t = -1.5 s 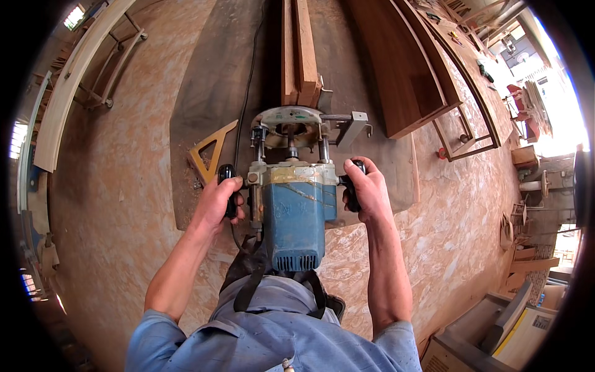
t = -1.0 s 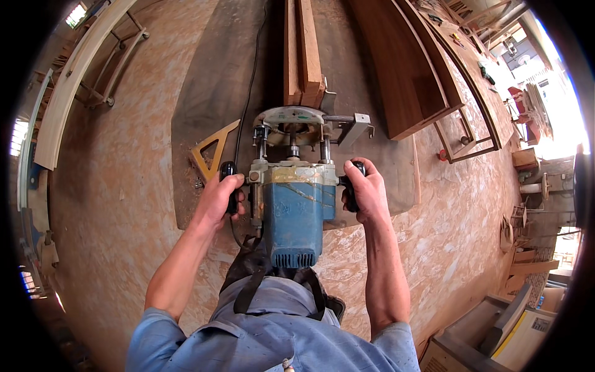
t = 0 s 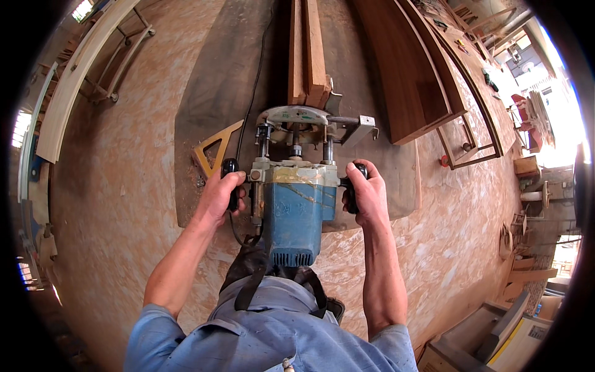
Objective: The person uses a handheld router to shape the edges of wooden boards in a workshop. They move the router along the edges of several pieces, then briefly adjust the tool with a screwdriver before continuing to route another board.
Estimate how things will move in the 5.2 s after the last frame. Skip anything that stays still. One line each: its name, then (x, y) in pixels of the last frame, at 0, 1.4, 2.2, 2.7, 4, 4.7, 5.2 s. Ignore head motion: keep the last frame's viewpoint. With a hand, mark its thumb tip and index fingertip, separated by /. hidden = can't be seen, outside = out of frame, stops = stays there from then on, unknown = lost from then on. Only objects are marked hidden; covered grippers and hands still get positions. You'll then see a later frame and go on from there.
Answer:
blue plunge router: (295, 184) (294, 184) (293, 183) (301, 193) (309, 224) (319, 217) (319, 231)
left hand: (240, 173)/(240, 179) (242, 173)/(240, 177) (241, 172)/(240, 178) (237, 182)/(236, 187) (238, 212)/(234, 207) (250, 203)/(252, 202) (258, 217)/(250, 211)
right hand: (350, 164)/(351, 164) (351, 164)/(352, 165) (350, 164)/(350, 164) (367, 170)/(365, 170) (397, 209)/(396, 197) (397, 210)/(401, 195) (387, 226)/(392, 213)

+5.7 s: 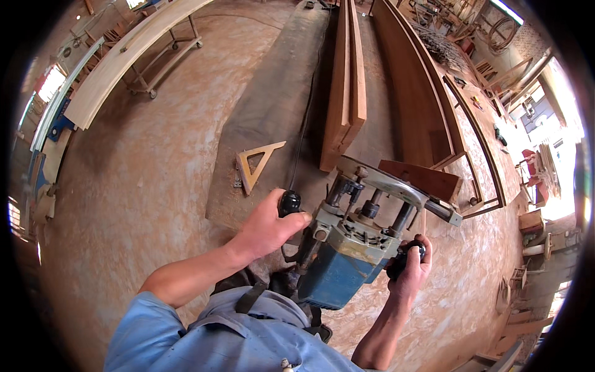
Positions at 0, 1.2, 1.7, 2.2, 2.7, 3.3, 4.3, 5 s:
blue plunge router: (356, 242) (115, 107) (124, 61) (171, 7) outside outside outside outside
left hand: (307, 216)/(296, 211) (100, 102)/(102, 105) (115, 58)/(115, 62) (161, 6)/(161, 8) outside outside outside outside
right hand: (412, 247)/(417, 236) (128, 95)/(139, 98) (137, 54)/(143, 56) (185, 2)/(190, 4) outside outside outside outside/(292, 4)

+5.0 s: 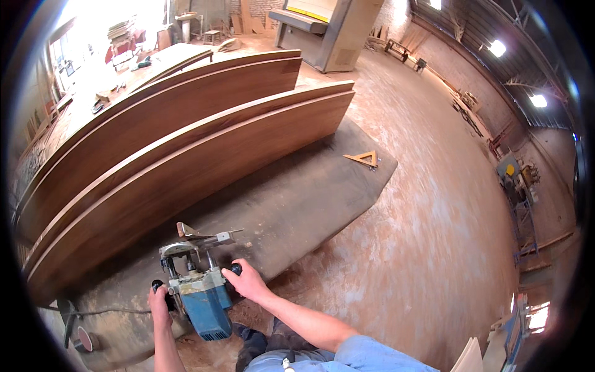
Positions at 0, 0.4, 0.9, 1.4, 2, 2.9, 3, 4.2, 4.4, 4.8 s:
blue plunge router: (198, 286) (192, 297) (191, 301) (183, 304) (176, 304) (187, 307) (190, 308) (200, 314) (194, 318) (191, 321)
black power cord: (121, 311) (121, 311) (121, 311) (178, 346) (199, 361) outside outside outside (141, 370) (129, 340)
left hand: (163, 289)/(165, 290) (159, 297)/(159, 298) (147, 324)/(145, 319) (172, 348)/(172, 343) outside/(198, 370) unknown
right hand: (224, 270)/(233, 264) (216, 283)/(224, 279) (208, 292)/(214, 291) (198, 295)/(205, 297) (186, 291)/(193, 296) (198, 291)/(205, 295) (202, 292)/(209, 295) (213, 300)/(217, 302) (204, 305)/(209, 309) (191, 310)/(198, 302)

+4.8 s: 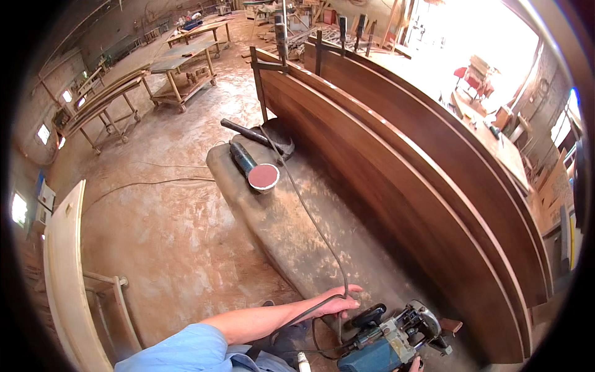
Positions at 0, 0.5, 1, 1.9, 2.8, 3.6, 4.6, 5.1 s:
blue plunge router: (390, 346) (400, 341) (387, 291) (173, 80) (167, 63) (169, 53) (174, 51) (175, 52)
black power cord: (342, 279) (365, 292) (307, 218) (141, 102) (144, 83) (147, 72) (163, 63) (175, 75)
left hand: (357, 302)/(360, 290) (390, 316)/(389, 311) (229, 231)/(276, 215) (131, 66)/(140, 64) (148, 55)/(152, 56) (155, 49)/(158, 49) (165, 46)/(165, 47) (164, 56)/(162, 60)
right hand: (417, 354)/(415, 350) (431, 352)/(425, 350) (383, 360)/(393, 336) (154, 66)/(158, 65) (163, 48)/(164, 49) (169, 37)/(170, 38) (174, 40)/(176, 40) (175, 39)/(176, 39)

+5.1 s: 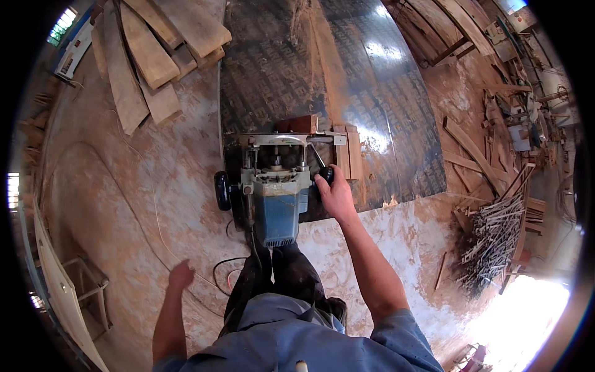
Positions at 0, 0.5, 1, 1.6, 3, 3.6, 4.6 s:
red and black screwdriver: (320, 163) (320, 163) (344, 299) (333, 323) (363, 330) (369, 310) (361, 190)
white cigarette: (301, 367) (301, 367) (301, 367) hidden (200, 256) (189, 189) (198, 189)
left hand: (194, 271)/(188, 260) (233, 191)/(218, 175) unknown
right hand: (318, 176)/(330, 168) (337, 203)/(343, 198) (333, 309)/(332, 311) (323, 337)/(323, 337) (370, 338)/(364, 342) (355, 325)/(353, 328) (355, 214)/(353, 202)

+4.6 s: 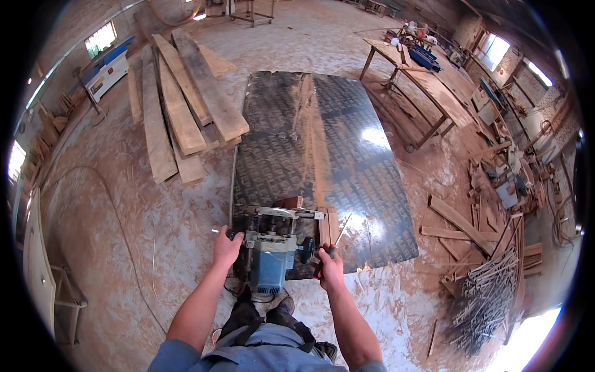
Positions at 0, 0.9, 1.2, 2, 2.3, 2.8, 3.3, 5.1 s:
blue plunge router: (272, 246) (273, 249) (276, 249) (284, 250) (285, 250) (292, 257) (273, 244) (265, 240)
red and black screwdriver: (334, 247) (318, 248) (310, 257) hidden hidden hidden (319, 252) (282, 259)
white cigarette: (215, 231) (211, 232) (207, 238) (205, 252) (209, 252) (211, 257) (212, 231) (218, 226)
left hand: (242, 234)/(225, 226) (233, 235)/(222, 229) (227, 241)/(219, 235) (215, 264)/(208, 260) (220, 265)/(213, 262) (216, 273)/(211, 267) (232, 233)/(223, 229) (238, 228)/(235, 235)
right hand: (320, 250)/(321, 246) (305, 251)/(305, 247) (302, 258)/(301, 252) (279, 283)/(275, 280) (255, 277)/(252, 275) (264, 280)/(257, 279) (309, 252)/(308, 258) (285, 267)/(281, 260)

